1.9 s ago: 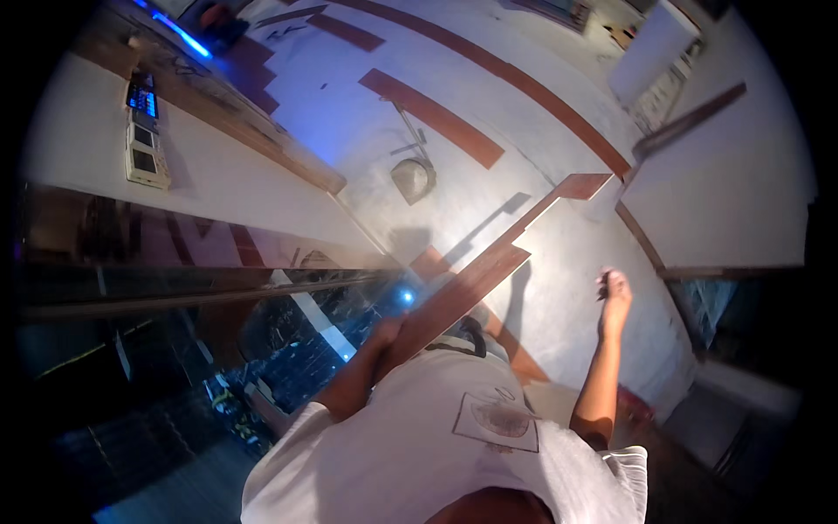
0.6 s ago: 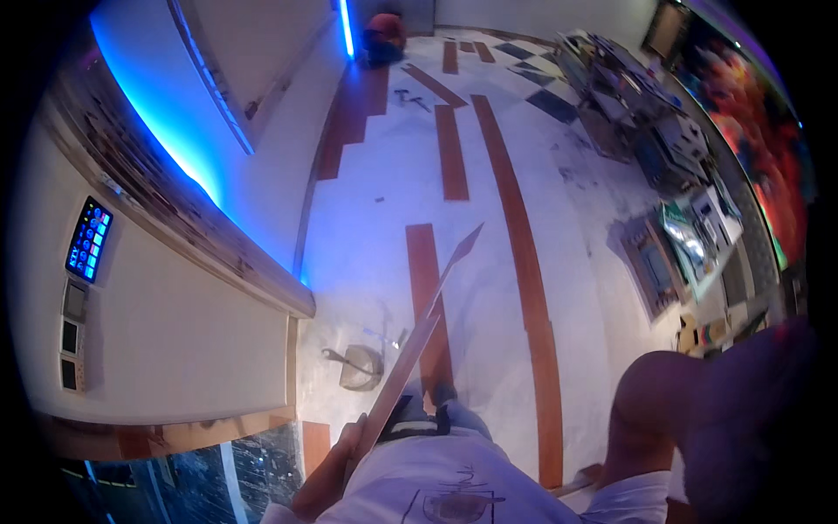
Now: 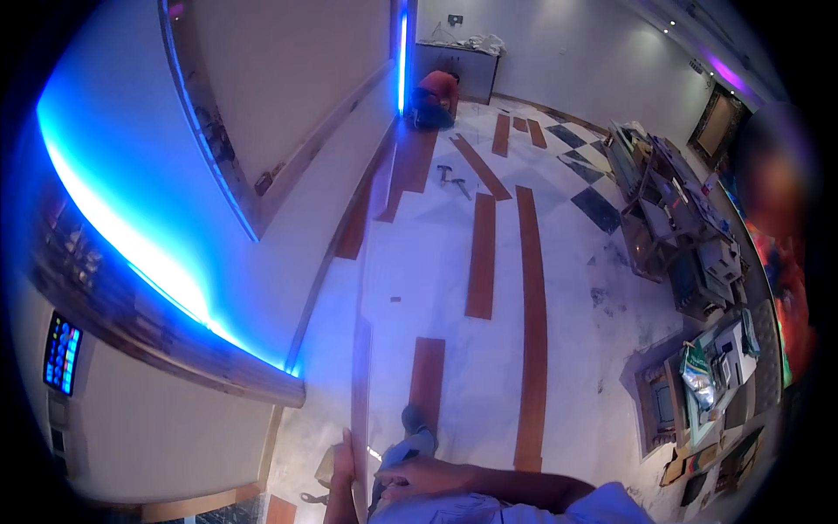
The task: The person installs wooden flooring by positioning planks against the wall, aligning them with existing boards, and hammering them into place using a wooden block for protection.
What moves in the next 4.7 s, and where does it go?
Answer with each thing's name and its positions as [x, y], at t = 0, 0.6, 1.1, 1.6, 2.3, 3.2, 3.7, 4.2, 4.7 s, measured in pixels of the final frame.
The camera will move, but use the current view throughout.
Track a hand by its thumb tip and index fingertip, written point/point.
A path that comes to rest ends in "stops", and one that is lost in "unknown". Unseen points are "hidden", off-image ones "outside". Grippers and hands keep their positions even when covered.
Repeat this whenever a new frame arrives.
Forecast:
notched wooden floor plank: [360, 386] [297, 352] [308, 334] [349, 353] [338, 337] stops
left hand: [346, 431]/[361, 447] [261, 351]/[269, 344] [338, 381]/[317, 385] [373, 358]/[363, 362] [327, 423]/[324, 420] [338, 401]/[335, 399] stops
right hand: [387, 499]/[380, 480] [364, 367]/[355, 361] [327, 274]/[315, 273] [421, 252]/[425, 256] [377, 277]/[379, 280] [362, 286]/[364, 288] stops

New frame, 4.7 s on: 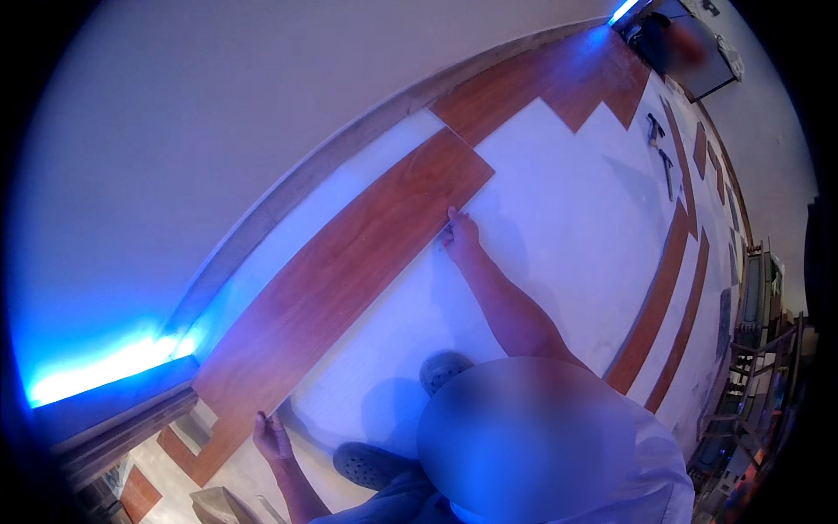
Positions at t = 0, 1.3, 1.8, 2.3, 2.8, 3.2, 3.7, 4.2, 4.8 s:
notched wooden floor plank: [327, 283] [338, 281] [328, 274] [326, 263] [321, 265] [288, 303] [284, 308] [287, 299] [326, 250]
left hand: [257, 418]/[256, 406] [292, 377]/[285, 368] [252, 402]/[254, 388] [242, 399]/[244, 384] [248, 404]/[251, 390] [252, 385]/[253, 371] [253, 375]/[256, 363] [252, 375]/[259, 360] [250, 390]/[253, 379]
right hand: [449, 207]/[450, 213] [491, 203]/[484, 201] [450, 194]/[450, 215] [442, 190]/[444, 211] [440, 187]/[438, 206] [458, 181]/[463, 199] [455, 171]/[462, 191] [461, 173]/[466, 189] [469, 186]/[474, 174]

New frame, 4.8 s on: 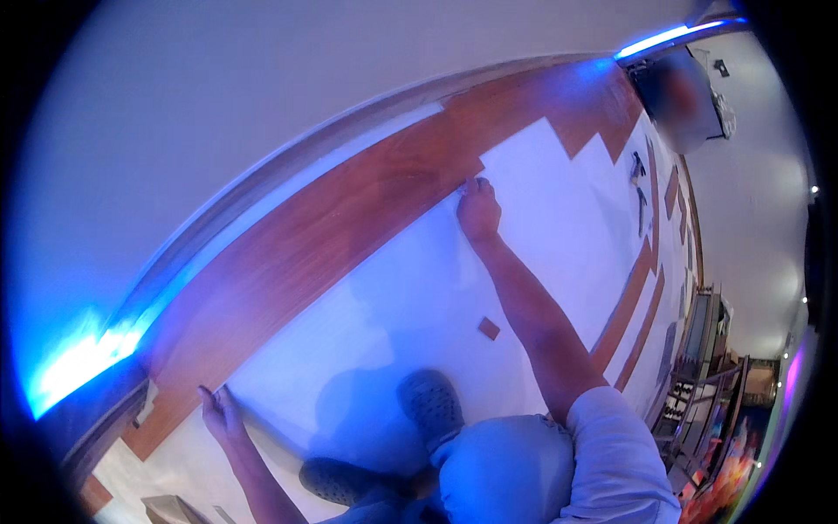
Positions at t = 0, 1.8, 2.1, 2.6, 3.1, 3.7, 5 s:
notched wooden floor plank: [299, 241] [301, 241] [294, 244] [294, 240] [316, 225] [374, 180] [322, 214]
left hand: [199, 389]/[202, 376] [193, 391]/[195, 375] [196, 390]/[197, 376] [199, 384]/[202, 371] [245, 367]/[244, 368] [358, 241]/[357, 201] [213, 361]/[232, 357]
right hand: [462, 193]/[470, 182] [453, 195]/[462, 168] [447, 191]/[457, 165] [449, 183]/[460, 163] [466, 189]/[468, 167] [463, 195]/[468, 169] [463, 195]/[461, 171]

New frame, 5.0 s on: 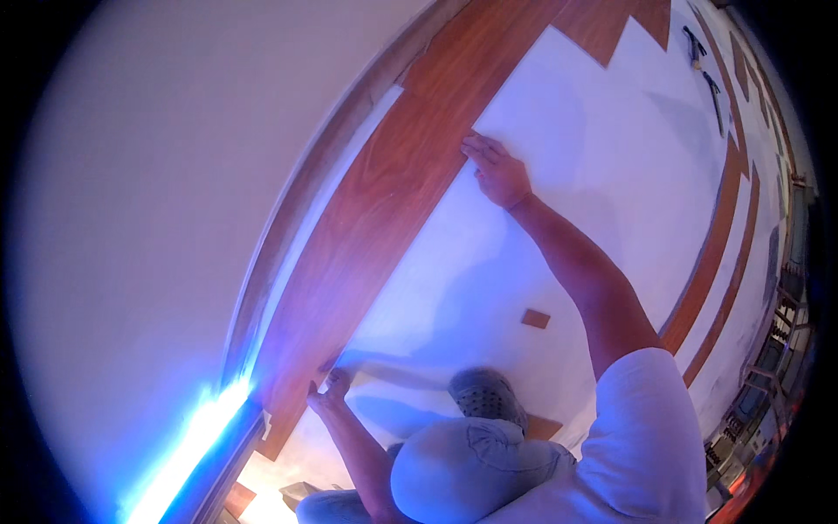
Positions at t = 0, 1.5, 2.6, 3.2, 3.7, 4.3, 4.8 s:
notched wooden floor plank: [346, 246] [355, 237] [350, 247] [322, 310] [310, 327] [309, 323] [326, 263]
left hand: [310, 381]/[324, 372] [305, 374]/[308, 360] [317, 367]/[322, 355] [315, 381]/[327, 379] [309, 402]/[297, 423] [306, 400]/[297, 419] [324, 428]/[309, 427]
right hand: [479, 170]/[464, 147] [481, 174]/[461, 147] [484, 163]/[463, 143] [491, 142]/[472, 121] [492, 133]/[477, 113] [484, 132]/[477, 108] [487, 141]/[480, 118]

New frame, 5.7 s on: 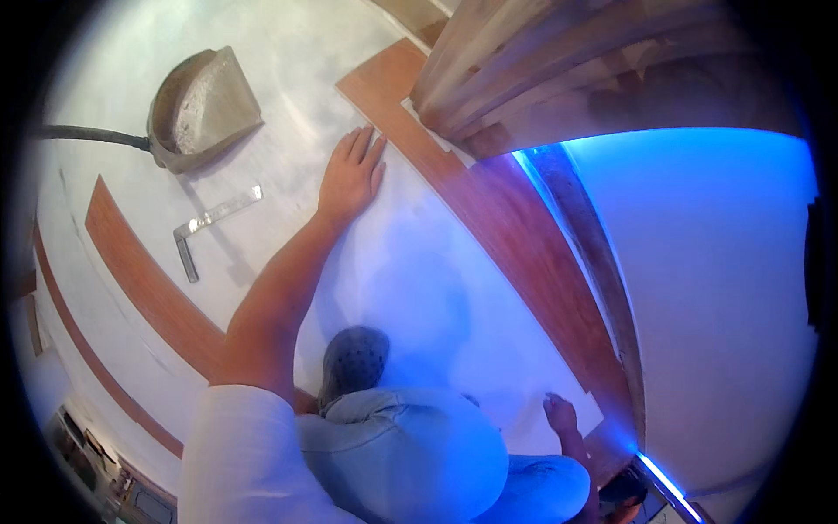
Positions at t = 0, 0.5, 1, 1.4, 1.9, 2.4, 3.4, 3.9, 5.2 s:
notched wooden floor plank: [504, 223] [507, 239] [513, 237] [525, 256] [525, 262] [512, 245] [502, 234] stops
left hand: [381, 165]/[383, 135] [379, 167]/[387, 135] [378, 173]/[384, 141] [381, 180]/[387, 145] [382, 187]/[389, 150] [374, 173]/[384, 142] [372, 163]/[382, 135] [369, 164]/[379, 136] [362, 161]/[365, 132]
right hand: [545, 405]/[547, 399] [529, 300]/[542, 306] [532, 304]/[543, 308] [535, 309]/[548, 313] [534, 312]/[545, 317] [531, 307]/[542, 310] [499, 390]/[498, 394] [495, 390]/[498, 396] [482, 385]/[484, 386]

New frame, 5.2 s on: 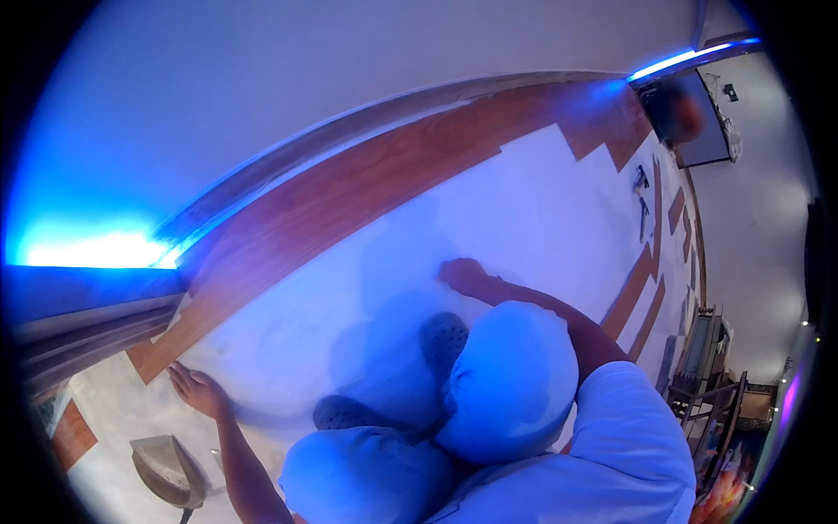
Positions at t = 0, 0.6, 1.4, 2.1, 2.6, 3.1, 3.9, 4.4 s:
left hand: [192, 371]/[173, 361] [198, 370]/[175, 363] [199, 370]/[182, 360] [219, 324]/[210, 301] [424, 177]/[420, 157] [454, 161]/[456, 141] [577, 156]/[580, 145] [575, 160]/[577, 151]
right hand: [439, 281]/[445, 276] [460, 262]/[475, 264] [440, 272]/[445, 266] [541, 256]/[541, 262] [547, 224]/[548, 220] [536, 231]/[540, 228] [518, 234]/[520, 229] [626, 201]/[630, 210]

